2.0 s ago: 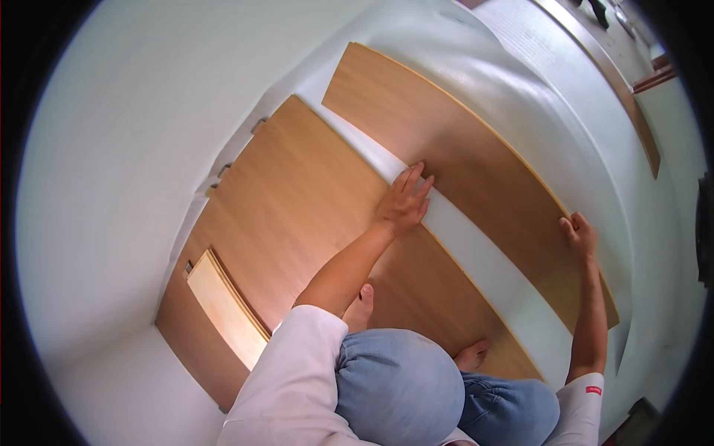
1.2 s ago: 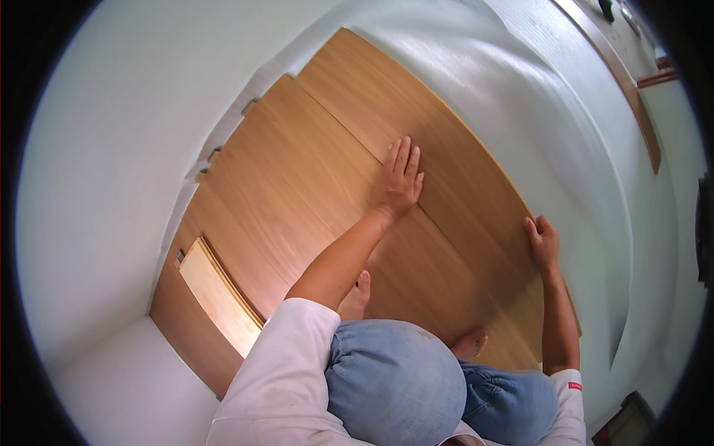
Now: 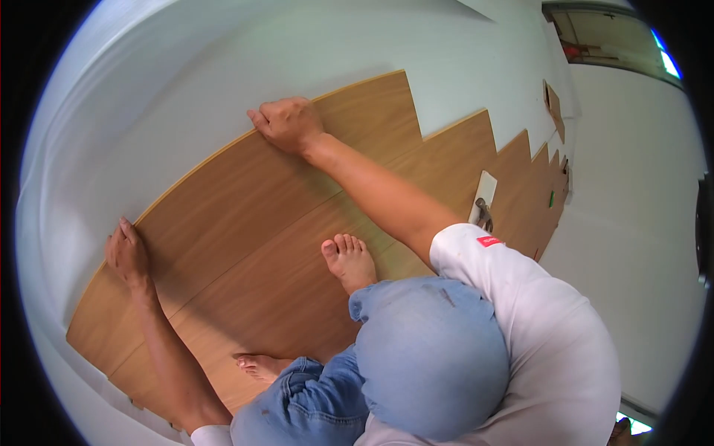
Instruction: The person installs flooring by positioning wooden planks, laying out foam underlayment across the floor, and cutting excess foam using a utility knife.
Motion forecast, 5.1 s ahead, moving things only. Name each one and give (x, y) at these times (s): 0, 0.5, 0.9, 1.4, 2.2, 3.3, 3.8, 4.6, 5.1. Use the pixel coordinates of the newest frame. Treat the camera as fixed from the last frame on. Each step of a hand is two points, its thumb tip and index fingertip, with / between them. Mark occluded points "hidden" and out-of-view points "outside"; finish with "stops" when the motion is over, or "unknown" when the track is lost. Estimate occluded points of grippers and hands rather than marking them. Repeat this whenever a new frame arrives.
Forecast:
wooden floor plank: (229, 212) (163, 255) (145, 272) (138, 271) (137, 275) (136, 268) (133, 272) (147, 256) (180, 232)
left hand: (125, 217)/(128, 230) (144, 188)/(152, 203) (122, 210)/(130, 221) (116, 206)/(126, 218) (118, 205)/(127, 216) (122, 204)/(130, 215) (118, 211)/(126, 222) (122, 203)/(130, 216) (120, 214)/(123, 223)
right hand: (250, 114)/(272, 120) (290, 85)/(301, 92) (264, 92)/(279, 99) (253, 87)/(268, 93) (253, 90)/(271, 95) (256, 87)/(273, 96) (257, 88)/(274, 97) (264, 93)/(277, 102) (244, 108)/(260, 115)

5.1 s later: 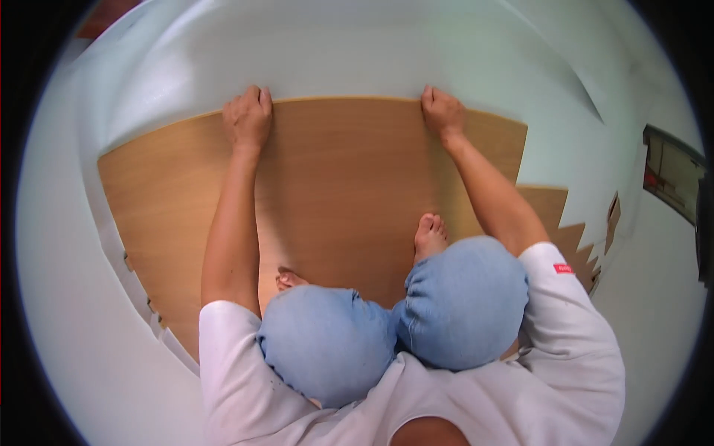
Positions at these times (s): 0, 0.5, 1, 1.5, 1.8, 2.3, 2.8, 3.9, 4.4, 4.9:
wooden floor plank: (329, 136) (362, 132) (296, 138) (249, 146) (254, 136) stops
foil-backed white foam underlayment sheet: (435, 56) (435, 56) (435, 56) (435, 56) (435, 56) (435, 56) (435, 56) (381, 123) (378, 121) (334, 141)
left hand: (267, 87)/(260, 96) (267, 97)/(259, 97) (274, 106)/(266, 91) (219, 135)/(184, 131) (216, 136)/(184, 131) (188, 115)/(170, 99) (174, 131)/(166, 112) (143, 118)/(140, 114) (168, 90)/(170, 80) (155, 162)/(159, 146)
right hand: (425, 82)/(429, 95) (416, 88)/(428, 94) (424, 106)/(435, 87) (436, 98)/(441, 80) (431, 96)/(438, 77) (214, 54)/(201, 46) (244, 9)/outside (302, 111)/(275, 112) (263, 107)/(278, 120) (186, 52)/(187, 47)

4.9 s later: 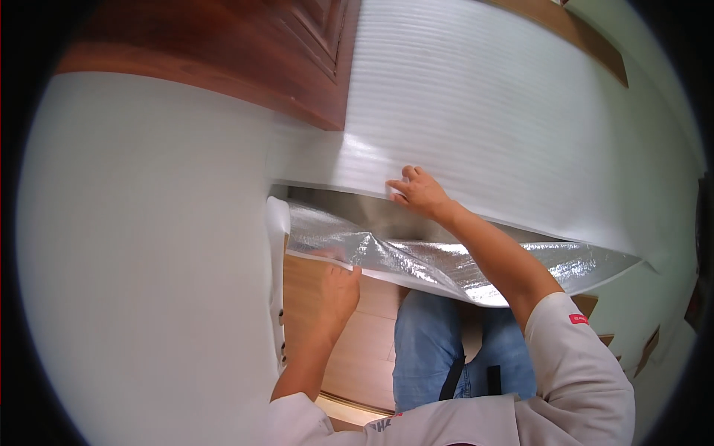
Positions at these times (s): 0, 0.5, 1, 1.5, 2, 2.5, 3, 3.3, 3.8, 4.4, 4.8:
foil-backed white foam underlayment sheet: (469, 271) (450, 262) (501, 270) (530, 269) (545, 265) (557, 282) (573, 297) (580, 285) (575, 301) (594, 309) (605, 272)
left hand: (353, 278)/(357, 266) (363, 251)/(362, 243) (316, 254)/(319, 253) (323, 238)/(318, 235) (464, 217)/(479, 197) (453, 205)/(466, 191) (492, 281)/(502, 256) (483, 326)/(504, 307) (445, 324)/(464, 317) (465, 283)/(465, 270) (515, 242)/(528, 231)
right hand: (394, 192)/(390, 180) (377, 186)/(367, 173) (569, 238)/(573, 237) (590, 286)/(591, 293) (559, 299)/(558, 304) (545, 315)/(541, 317) (547, 325)/(544, 325) (603, 304)/(594, 307) (598, 327)/(594, 328) (616, 331)/(613, 328) (621, 276)/(621, 266)

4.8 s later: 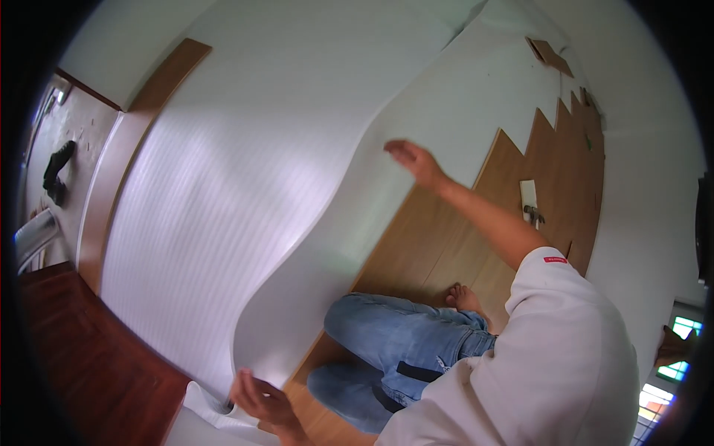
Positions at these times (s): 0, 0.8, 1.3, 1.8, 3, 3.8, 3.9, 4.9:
foil-backed white foam underlayment sheet: (368, 195) (306, 258) (269, 285) (255, 297) (416, 88) stops
left hand: (251, 381)/(245, 370) (273, 362)/(264, 355) (250, 375)/(235, 371) (251, 363)/(235, 363) (265, 395)/(258, 391) (412, 361)/(396, 357) (416, 363)/(401, 360) (477, 406)/(468, 405)
right hand: (392, 155)/(385, 145) (345, 223)/(327, 206) (281, 334)/(266, 332) (200, 405)/(198, 404) (466, 258)/(467, 243) (444, 282)/(473, 259) (447, 282)/(476, 259) (624, 265)/(620, 268)

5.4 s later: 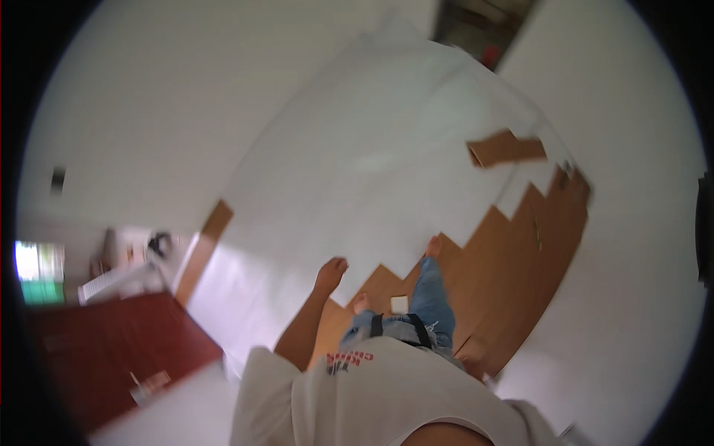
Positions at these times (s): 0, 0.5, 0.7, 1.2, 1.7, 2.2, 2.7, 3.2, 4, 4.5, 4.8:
red-brown wooden door: (117, 351) (117, 351) (117, 351) (117, 351) (117, 351) (117, 351) (117, 351) (117, 351) (111, 354) (103, 353) (105, 301)
left hand: (345, 262)/(346, 262) (395, 269)/(391, 272) (401, 260)/(396, 266) (414, 135)/(411, 139) (427, 241)/(427, 245) (412, 280)/(412, 282) (310, 355)/(311, 355) (240, 402)/(243, 402) (146, 390)/(147, 393) (155, 360)/(147, 362) (158, 341)/(154, 336)
right hand: (470, 357)/(468, 359) (561, 206)/(560, 210) (552, 181)/(551, 183) (540, 180)/(539, 183) (501, 107)/(500, 110) (424, 123)/(426, 126) (384, 162)/(387, 164) (252, 243)/(256, 242) (298, 336)/(305, 336) (217, 316)/(222, 314) (173, 310)/(176, 304)

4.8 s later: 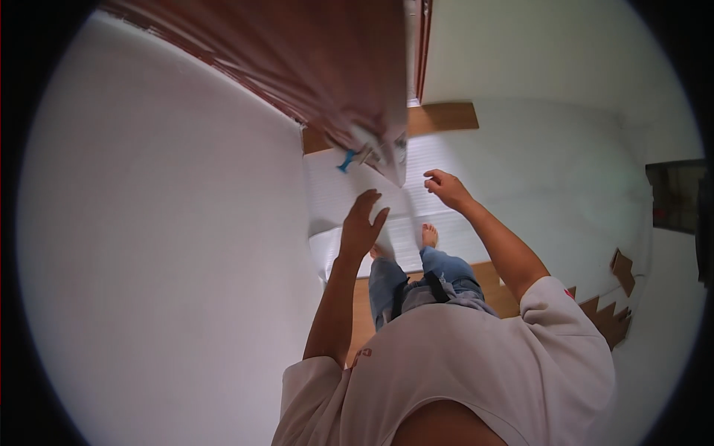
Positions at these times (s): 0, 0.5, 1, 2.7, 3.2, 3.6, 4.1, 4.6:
red-brown wooden door: (324, 67) (375, 74) (366, 91) (352, 101) stops
wooden floor plank: (424, 119) (424, 119) (424, 119) (376, 126) (386, 136) (404, 150) stops
left hand: (384, 212)/(375, 197) (361, 251)/(355, 246) (359, 186)/(353, 179) (349, 174)/(343, 168) (347, 170)/(342, 163) (338, 187)/(330, 182) (335, 190)/(325, 185) (336, 191)/(325, 186)
right hand: (428, 184)/(427, 178) (432, 172)/(433, 167) (416, 99)/(416, 93) (401, 124)/(403, 125) (416, 138)/(418, 135) (437, 155)/(438, 153) (418, 166)/(425, 155) (419, 167)/(425, 156)

